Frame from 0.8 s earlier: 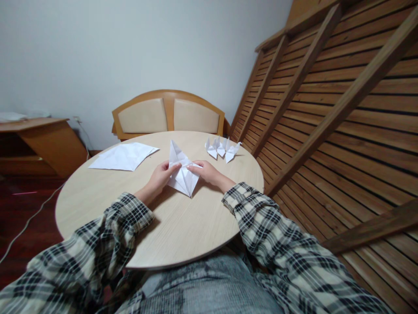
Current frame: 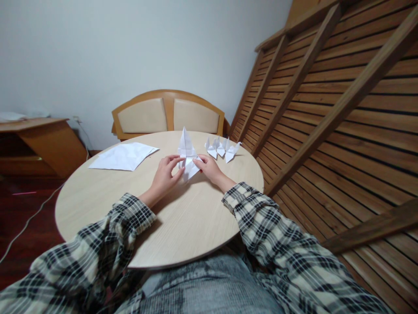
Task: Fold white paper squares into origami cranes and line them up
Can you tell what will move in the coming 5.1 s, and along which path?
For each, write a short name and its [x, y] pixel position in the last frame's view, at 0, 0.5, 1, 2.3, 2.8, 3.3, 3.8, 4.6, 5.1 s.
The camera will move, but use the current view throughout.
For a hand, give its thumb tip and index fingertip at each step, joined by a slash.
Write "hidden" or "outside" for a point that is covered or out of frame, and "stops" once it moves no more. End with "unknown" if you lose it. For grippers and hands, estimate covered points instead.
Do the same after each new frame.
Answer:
partly folded white origami paper: [187, 156] [182, 158] [181, 160] [183, 162] [178, 160] [177, 164] [183, 163] [184, 162] [184, 159]
left hand: [184, 168]/[186, 161] [189, 176]/[188, 161] [179, 167]/[180, 163] [182, 168]/[182, 163] [177, 164]/[176, 159] [177, 164]/[177, 162] [187, 176]/[187, 166] [187, 173]/[189, 167] [189, 175]/[190, 170]
right hand: [192, 160]/[192, 163] [189, 157]/[184, 159] [190, 162]/[192, 159] [194, 158]/[193, 162] [192, 165]/[188, 153] [192, 169]/[187, 165] [196, 163]/[193, 163] [193, 160]/[194, 160] [191, 161]/[196, 161]

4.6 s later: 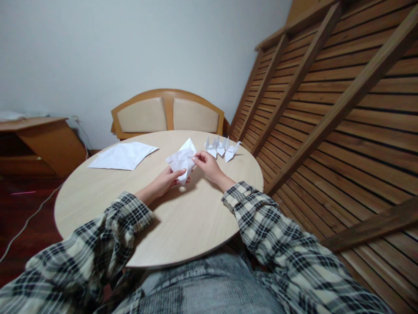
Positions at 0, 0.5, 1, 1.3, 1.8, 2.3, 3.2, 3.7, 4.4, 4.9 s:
partly folded white origami paper: [183, 160] [183, 158] [185, 155] [183, 155] [185, 154] [187, 153] [191, 162] [188, 163] [185, 162] [184, 162]
left hand: [187, 172]/[188, 166] [188, 173]/[189, 169] [186, 170]/[187, 169] [185, 168]/[186, 167] [189, 175]/[189, 173] [190, 181]/[191, 172] [184, 172]/[183, 167] [183, 166]/[180, 167] [180, 163]/[176, 162] [181, 165]/[176, 155]
right hand: [192, 159]/[194, 159] [190, 160]/[195, 160] [193, 156]/[197, 153] [189, 159]/[193, 154] [190, 157]/[194, 167] [195, 152]/[198, 161] [196, 155]/[195, 161] [191, 157]/[195, 166] [186, 165]/[191, 170] [186, 166]/[190, 173]

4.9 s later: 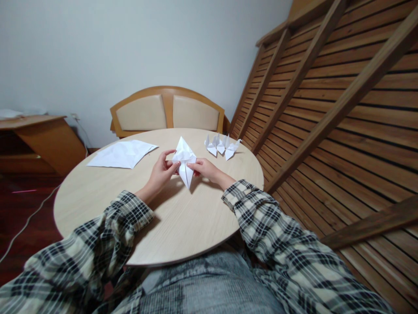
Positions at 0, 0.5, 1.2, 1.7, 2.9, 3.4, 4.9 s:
partly folded white origami paper: [184, 160] [187, 162] [185, 164] [187, 163] [193, 154] [194, 152] [183, 154]
left hand: [181, 163]/[176, 153] [183, 165]/[177, 152] [184, 167]/[181, 166] [185, 167]/[184, 161] [191, 181]/[192, 173] [187, 175]/[186, 169] [176, 162]/[178, 164]
right hand: [186, 165]/[190, 172] [186, 163]/[190, 167] [186, 166]/[191, 171] [185, 164]/[188, 166] [192, 155]/[197, 159] [194, 151]/[198, 158] [191, 157]/[198, 144]

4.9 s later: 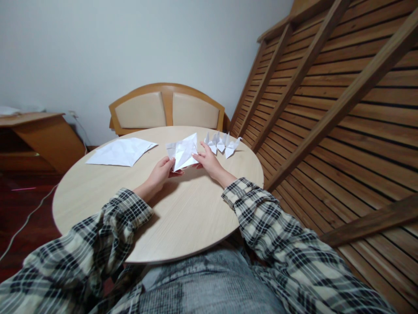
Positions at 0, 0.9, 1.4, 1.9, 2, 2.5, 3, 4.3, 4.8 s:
partly folded white origami paper: [184, 152] [180, 151] [180, 151] [181, 151] [182, 151] [182, 152] [183, 153] [182, 162] [183, 162]
right hand: [192, 154]/[198, 142] [186, 163]/[189, 144] [186, 164]/[189, 144] [190, 163]/[190, 145] [191, 163]/[191, 145] [195, 162]/[185, 151] [197, 159]/[188, 150] [197, 164]/[186, 158] [195, 164]/[185, 159]

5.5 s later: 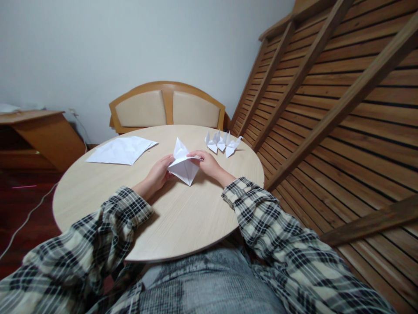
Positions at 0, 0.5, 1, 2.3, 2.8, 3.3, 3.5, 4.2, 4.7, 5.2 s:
partly folded white origami paper: [184, 162] [187, 161] [190, 160] [191, 164] [186, 169] [185, 169] [187, 168] [189, 168] [189, 167] [190, 171]
left hand: [178, 158]/[179, 159] [176, 152]/[181, 150] [177, 152]/[186, 154] [185, 162]/[187, 162] [176, 167]/[176, 171] [172, 168]/[174, 164] [171, 174]/[176, 165] [177, 180]/[183, 164] [180, 182]/[185, 167] [180, 183]/[188, 177]

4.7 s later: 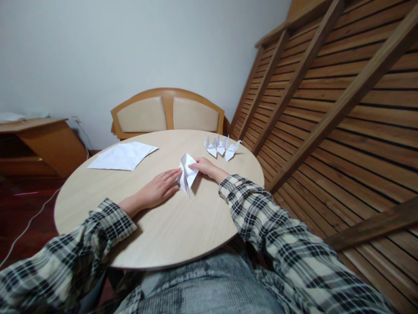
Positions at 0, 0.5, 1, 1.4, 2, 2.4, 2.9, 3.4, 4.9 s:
left hand: [178, 188]/[184, 173] [178, 189]/[187, 183] [178, 189]/[186, 185] [179, 186]/[183, 181] [179, 187]/[181, 183] [179, 188]/[181, 180] [179, 184]/[184, 179] [183, 181]/[186, 173] [179, 180]/[181, 171]
right hand: [189, 168]/[189, 169] [189, 169]/[188, 168] [189, 163]/[190, 167] [197, 154]/[195, 160] [187, 165]/[189, 172] [187, 167]/[184, 168] [185, 166]/[182, 169] [185, 163]/[186, 172] [185, 174]/[183, 172]

